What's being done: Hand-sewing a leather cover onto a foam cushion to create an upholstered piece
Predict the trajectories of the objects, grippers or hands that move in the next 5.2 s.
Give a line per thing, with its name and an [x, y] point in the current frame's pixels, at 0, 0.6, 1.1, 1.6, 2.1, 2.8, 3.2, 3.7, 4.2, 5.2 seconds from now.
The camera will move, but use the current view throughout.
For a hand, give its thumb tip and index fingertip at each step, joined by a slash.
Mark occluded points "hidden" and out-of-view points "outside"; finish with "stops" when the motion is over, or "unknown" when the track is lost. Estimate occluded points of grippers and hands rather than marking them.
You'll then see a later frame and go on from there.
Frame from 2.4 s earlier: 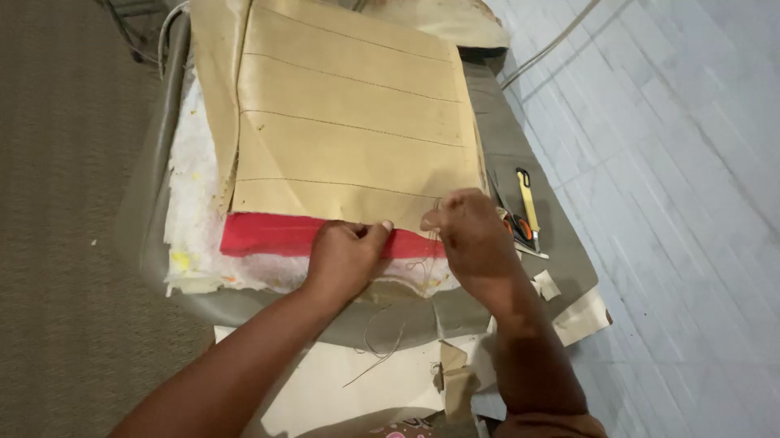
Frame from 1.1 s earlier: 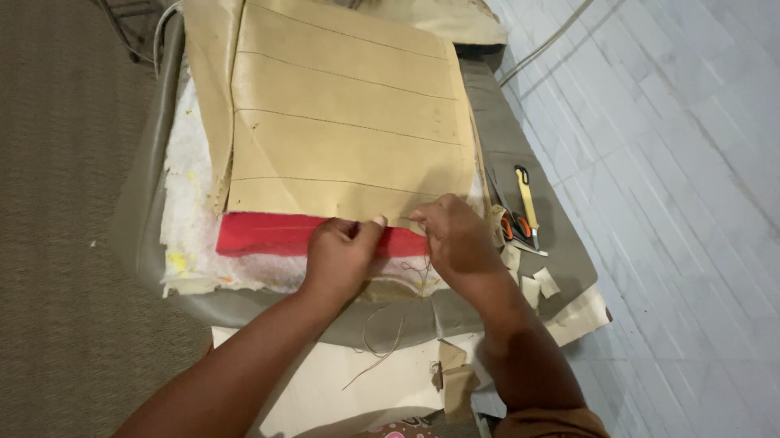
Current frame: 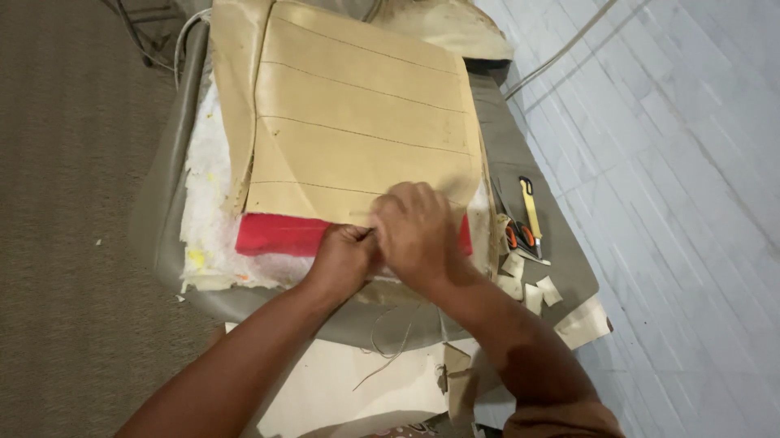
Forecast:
long sewing needle with thread: hidden hidden [363, 346] [419, 216] [409, 225] [396, 223] [394, 223] [387, 228] [355, 211] hidden
left hand: [379, 239]/[386, 247] [376, 236]/[377, 252] [375, 234]/[376, 249] [367, 225]/[364, 247] [371, 222]/[369, 244] [365, 224]/[366, 237] [356, 223]/[359, 233] [364, 219]/[367, 235] [362, 223]/[374, 231] [362, 217]/[359, 248]
right hand: [373, 216]/[383, 212] [380, 237]/[401, 208] [373, 394]/[375, 393] [418, 224]/[428, 229] [434, 228]/[427, 230] [404, 222]/[403, 218] [413, 220]/[403, 216] [394, 219]/[398, 209] [395, 218]/[396, 205] [371, 253]/[395, 218]

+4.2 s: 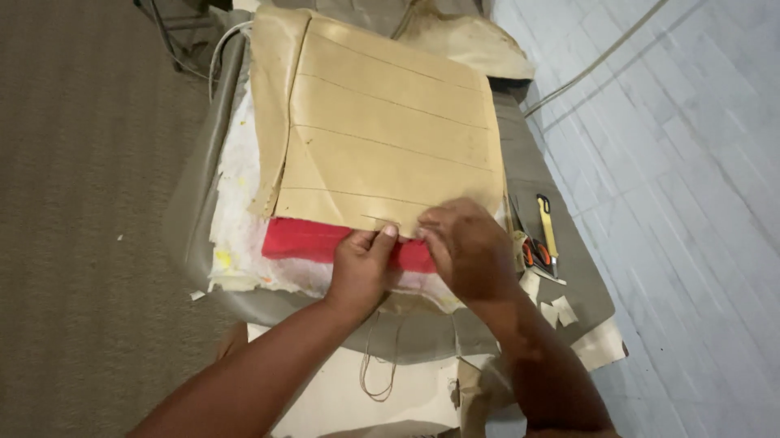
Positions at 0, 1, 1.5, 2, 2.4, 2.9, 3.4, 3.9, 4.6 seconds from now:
long sewing needle with thread: [381, 220] hidden hidden [419, 244] [416, 232] [405, 232] [396, 234] [365, 219] hidden
left hand: [385, 233]/[395, 241] [386, 227]/[382, 256] [382, 221]/[362, 255] [390, 233]/[390, 250] [390, 236]/[393, 249] [383, 236]/[385, 246] [367, 224]/[365, 243] [370, 223]/[373, 235] [374, 222]/[369, 265]
right hand: [419, 230]/[422, 217] [393, 262]/[419, 230] [401, 293]/[401, 307] [444, 261]/[443, 259] [446, 237]/[437, 237] [426, 237]/[414, 233] [410, 228]/[401, 230] [386, 212]/[388, 200] [355, 427]/[359, 431]

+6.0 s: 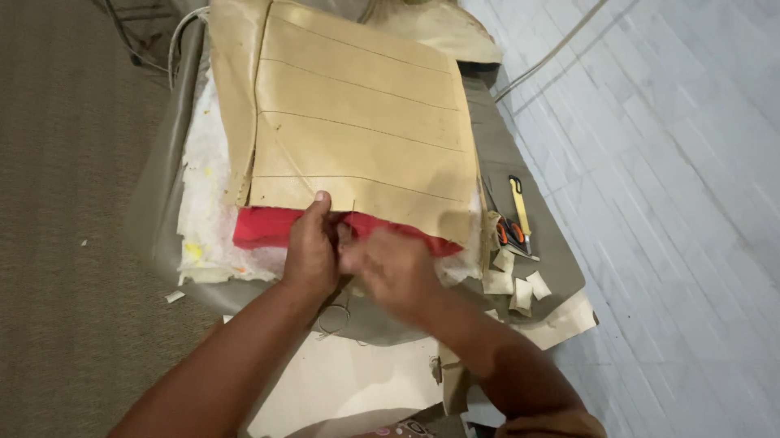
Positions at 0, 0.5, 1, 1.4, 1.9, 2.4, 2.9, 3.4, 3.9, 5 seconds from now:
left hand: [328, 194]/[340, 215] [365, 208]/[371, 235] [402, 199]/[387, 166] [365, 165]/[371, 136] [359, 186]/[337, 120] [358, 263]/[358, 175] [360, 215]/[339, 199] [371, 237]/[365, 219] [334, 257]/[336, 199] [383, 238]/[388, 170]
right hand: [342, 263]/[352, 266] [427, 315]/[416, 294] [387, 209]/[404, 139] [388, 179]/[394, 147] [401, 183]/[420, 141] [407, 264]/[427, 175] [423, 220]/[414, 195] [382, 244]/[392, 207] [411, 255]/[424, 214] [505, 156]/[501, 144]

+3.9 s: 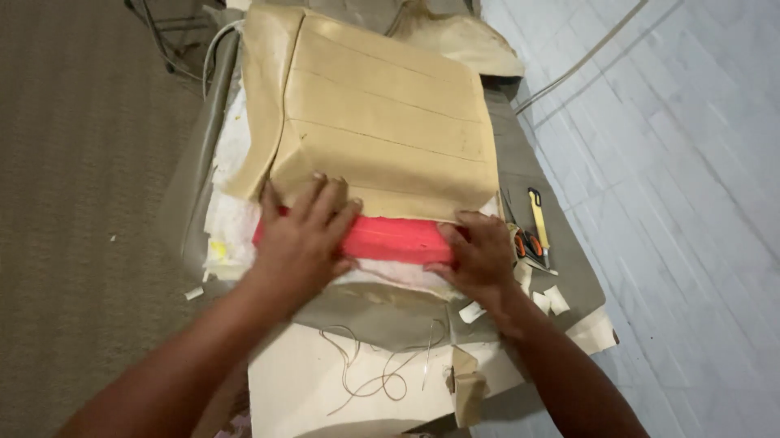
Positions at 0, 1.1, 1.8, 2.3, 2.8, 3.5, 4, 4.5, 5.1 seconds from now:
foam cushion with tan leather cover: [372, 148] [374, 156] [358, 168] [395, 198] [390, 189] [377, 173] [378, 168] [375, 165] [375, 158]
left hand: [350, 265]/[356, 207] [400, 247]/[408, 181] [331, 249]/[350, 238] [291, 196]/[291, 191] [394, 263]/[420, 258] [411, 332]/[405, 242] [387, 246]/[387, 237] [371, 258]/[365, 254] [357, 231]/[365, 212]
right hand: [426, 267]/[441, 225] [525, 171]/[521, 159] [478, 228]/[471, 227] [381, 352]/[365, 339] [422, 295]/[429, 292] [439, 265]/[443, 270] [389, 250]/[400, 226] [375, 277]/[382, 240] [384, 252]/[391, 233]

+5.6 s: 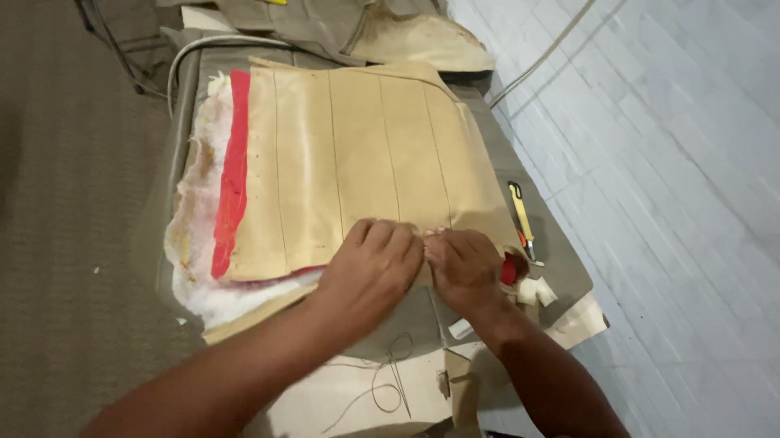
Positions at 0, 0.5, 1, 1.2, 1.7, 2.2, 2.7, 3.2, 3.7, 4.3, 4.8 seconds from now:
left hand: [407, 257]/[410, 247] [441, 273]/[438, 259] [439, 267]/[435, 263] [433, 258]/[433, 258] [360, 285]/[367, 254] [350, 259]/[338, 258] [316, 252]/[316, 237] [294, 242]/[296, 232] [282, 243]/[280, 238] [409, 277]/[420, 260] [426, 248]/[409, 242]
right hand: [419, 253]/[428, 246] [438, 277]/[446, 258] [443, 276]/[454, 265] [448, 267]/[450, 252] [422, 320]/[432, 263] [353, 268]/[362, 248] [334, 273]/[348, 241] [340, 251]/[358, 240] [413, 279]/[433, 236] [417, 310]/[431, 257] [430, 264]/[442, 247]

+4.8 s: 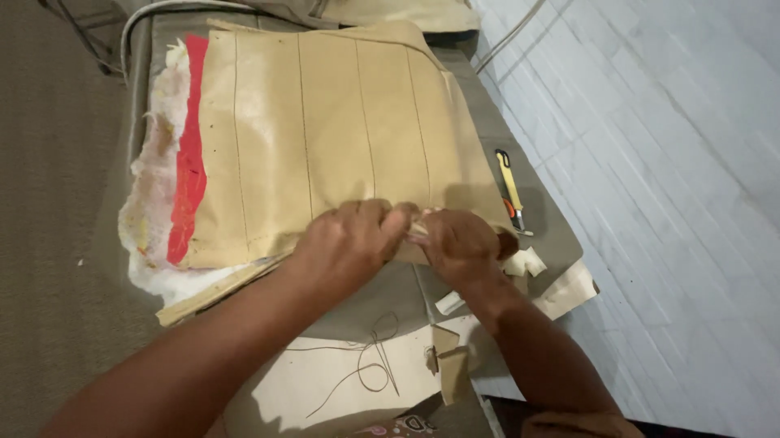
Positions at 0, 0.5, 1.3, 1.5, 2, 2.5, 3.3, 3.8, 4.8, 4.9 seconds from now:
foam cushion with tan leather cover: [322, 158] [323, 161] [344, 177] [340, 170] [330, 138] [325, 188] [324, 188] [316, 176] stops
left hand: [405, 222]/[386, 217] [299, 152]/[255, 114] [245, 126]/[227, 127] [249, 157]/[228, 170] [424, 290]/[392, 241] [455, 423]/[440, 392] [300, 267]/[332, 228] [307, 260]/[308, 257] [334, 296]/[389, 247] [351, 250]/[367, 219]
right hand: [413, 239]/[425, 221] [422, 250]/[433, 220] [452, 208]/[448, 179] [448, 199]/[451, 167] [438, 74]/[435, 56] [423, 87]/[405, 42] [313, 353]/[318, 306] [330, 290]/[333, 288] [375, 252]/[371, 249] [369, 251]/[371, 253]

